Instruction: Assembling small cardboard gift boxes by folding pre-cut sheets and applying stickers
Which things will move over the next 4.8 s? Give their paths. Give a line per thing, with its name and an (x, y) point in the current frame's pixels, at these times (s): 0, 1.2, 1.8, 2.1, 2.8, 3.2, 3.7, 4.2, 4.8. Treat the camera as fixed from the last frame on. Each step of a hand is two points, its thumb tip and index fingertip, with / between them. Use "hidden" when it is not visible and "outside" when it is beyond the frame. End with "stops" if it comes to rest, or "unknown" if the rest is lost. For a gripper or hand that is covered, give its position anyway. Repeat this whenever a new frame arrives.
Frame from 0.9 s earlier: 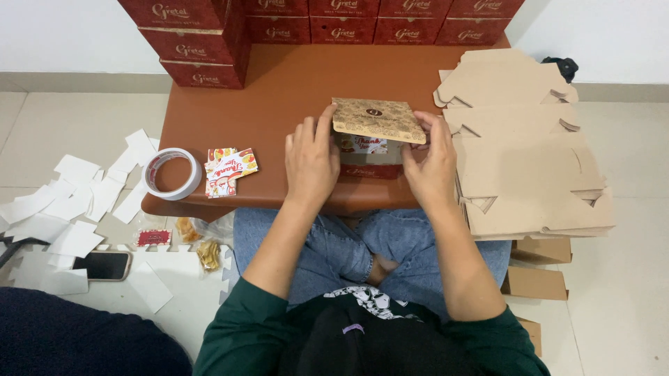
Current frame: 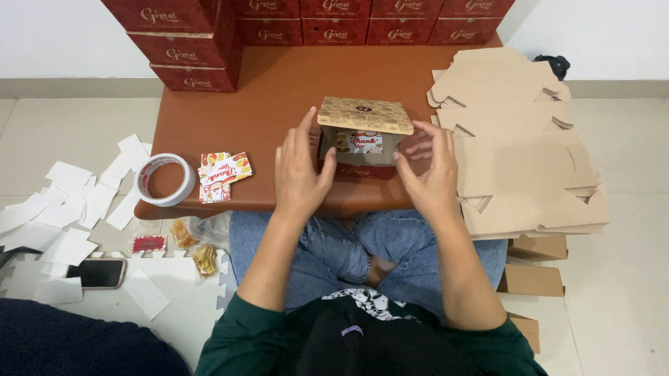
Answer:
red gift box with patterned tan lid: (363, 139) (362, 137) (364, 137) (362, 136) (359, 136) (288, 84) outside outside outside
left hand: (335, 151)/(314, 110) (330, 160)/(332, 151) (328, 160)/(331, 157) (325, 161)/(330, 158) (321, 165)/(329, 152) (252, 118)/(251, 94) outside outside (269, 81)/(262, 51)
right hand: (396, 153)/(414, 122) (399, 165)/(398, 152) (403, 164)/(397, 158) (400, 166)/(396, 160) (397, 170)/(393, 156) (345, 127)/(339, 103) outside outside (314, 105)/(315, 61)

